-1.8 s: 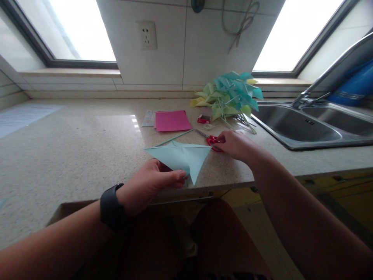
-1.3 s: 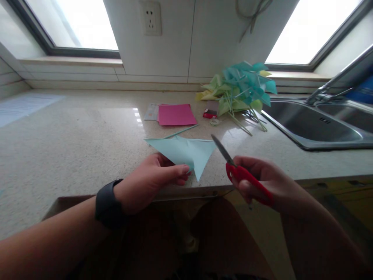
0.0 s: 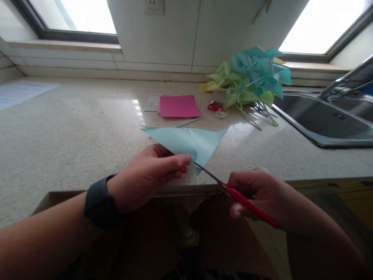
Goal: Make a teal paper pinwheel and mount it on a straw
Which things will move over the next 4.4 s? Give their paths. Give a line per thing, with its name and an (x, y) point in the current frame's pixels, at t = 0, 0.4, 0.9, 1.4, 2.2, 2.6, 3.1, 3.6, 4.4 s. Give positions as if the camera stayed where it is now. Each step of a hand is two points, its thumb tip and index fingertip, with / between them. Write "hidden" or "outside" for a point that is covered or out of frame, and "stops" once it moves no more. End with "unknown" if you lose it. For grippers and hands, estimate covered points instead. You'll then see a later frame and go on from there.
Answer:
red-handled scissors: (232, 193) (231, 192) (232, 191) (232, 191) (231, 190) (228, 192) (220, 195) (220, 194) (224, 196)
right hand: (222, 214)/(237, 206) (221, 211)/(236, 206) (222, 213)/(237, 205) (222, 215)/(239, 204) (222, 213)/(236, 206) (217, 214)/(235, 206) (206, 211)/(223, 205) (204, 209)/(222, 205) (211, 210)/(228, 207)

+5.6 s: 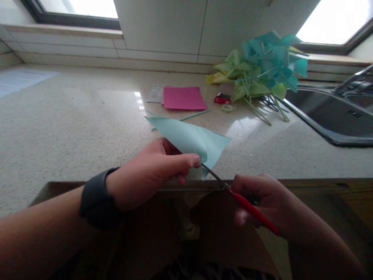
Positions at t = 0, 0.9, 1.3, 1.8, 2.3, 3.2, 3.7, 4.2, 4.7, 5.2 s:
red-handled scissors: (237, 198) (242, 201) (241, 201) (240, 200) (239, 198) (255, 174) (233, 149) (230, 150) (245, 171) (249, 199)
left hand: (205, 159)/(201, 161) (204, 159)/(199, 161) (205, 160)/(200, 162) (205, 161)/(201, 162) (206, 161)/(203, 160) (202, 153)/(197, 158) (211, 168)/(205, 164) (207, 169)/(203, 167) (207, 164)/(206, 158) (207, 164)/(205, 161)
right hand: (228, 220)/(239, 211) (232, 225)/(243, 214) (232, 227)/(244, 214) (230, 222)/(242, 212) (229, 222)/(241, 213) (235, 183)/(248, 190) (210, 155)/(223, 164) (207, 162)/(223, 164) (233, 184)/(240, 189) (250, 218)/(234, 211)

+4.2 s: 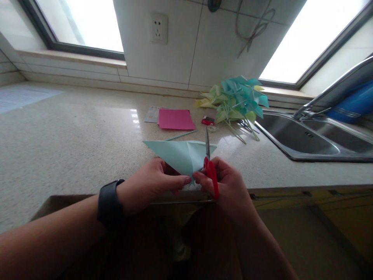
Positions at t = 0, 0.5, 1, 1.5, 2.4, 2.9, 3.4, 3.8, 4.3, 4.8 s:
teal paper square: (184, 156) (185, 156) (187, 156) (187, 157) (190, 159) (196, 160) (197, 162) (197, 162) (192, 162) (192, 162)
red-handled scissors: (210, 165) (220, 181) (224, 204) (223, 203) (231, 201) (228, 197) (236, 200) (239, 204) (236, 208) (237, 211)
left hand: (193, 180)/(190, 179) (193, 177)/(193, 172) (193, 176)/(192, 174) (192, 178)/(190, 176) (191, 175)/(191, 175) (193, 178)/(190, 171) (192, 176)/(187, 177) (183, 161)/(169, 172) (174, 162)/(169, 160) (186, 197)/(194, 191)
right hand: (193, 174)/(205, 176) (211, 191)/(218, 196) (223, 217)/(214, 215) (220, 216)/(214, 218) (230, 211)/(221, 214) (218, 206)/(219, 209) (225, 208)/(228, 211) (229, 211)/(230, 215) (229, 215)/(230, 219) (228, 217)/(229, 221)

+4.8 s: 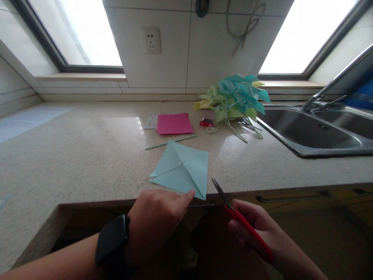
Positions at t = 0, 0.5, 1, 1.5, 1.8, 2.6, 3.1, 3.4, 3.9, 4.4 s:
teal paper square: (182, 167) (183, 167) (193, 165) (195, 165) (192, 166) (193, 164) (192, 165) (191, 167) (192, 169) (188, 165)
red-handled scissors: (236, 215) (239, 215) (238, 206) (213, 179) (215, 176) (213, 175) (212, 176) (212, 177) (225, 177) (219, 213)
left hand: (183, 202)/(192, 195) (187, 198)/(191, 196) (188, 186)/(187, 184) (191, 192)/(188, 191) (195, 197)/(191, 195) (192, 186)/(185, 198) (191, 190)/(185, 200) (192, 192)/(185, 202) (192, 184)/(184, 196) (187, 178)/(181, 189)
right hand: (225, 222)/(230, 226) (228, 226)/(232, 229) (223, 213)/(230, 222) (193, 192)/(204, 191) (195, 184)/(206, 187) (193, 184)/(204, 186) (191, 189)/(203, 185) (192, 191)/(203, 187) (211, 180)/(217, 190) (209, 223)/(213, 224)

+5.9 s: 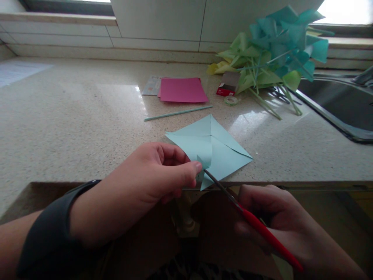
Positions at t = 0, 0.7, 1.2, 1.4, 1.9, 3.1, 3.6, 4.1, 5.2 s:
left hand: (202, 173)/(195, 180) (204, 168)/(195, 181) (203, 170)/(194, 180) (206, 167)/(195, 183) (209, 167)/(197, 182) (206, 166)/(196, 180) (205, 165)/(194, 178) (205, 163)/(195, 179) (206, 161)/(194, 179)
right hand: (229, 223)/(248, 231) (226, 223)/(247, 231) (225, 221)/(250, 232) (225, 224)/(245, 234) (225, 230)/(244, 233) (225, 227)/(246, 233) (225, 222)/(246, 231) (225, 226)/(243, 232) (229, 226)/(252, 232)

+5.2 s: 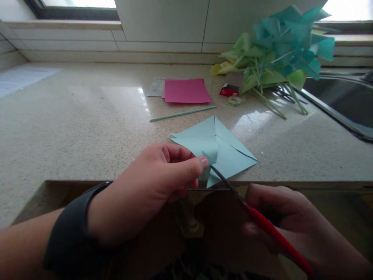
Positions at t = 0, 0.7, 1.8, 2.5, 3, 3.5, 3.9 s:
teal paper square: (215, 149) (210, 144) (206, 141) (205, 140) (205, 140) (212, 146) (212, 147)
red-handled scissors: (253, 213) (212, 212) (211, 209) (211, 209) (221, 207) (243, 209) (242, 210)
left hand: (213, 160)/(201, 178) (213, 144)/(199, 163) (209, 144)/(195, 167) (207, 142)/(196, 164) (207, 143)/(194, 162) (201, 160)/(193, 176) (201, 161)/(193, 175)
right hand: (236, 225)/(259, 232) (194, 221)/(210, 232) (192, 215)/(207, 227) (192, 216)/(206, 226) (201, 217)/(214, 225) (225, 221)/(237, 227) (228, 227)/(236, 228)

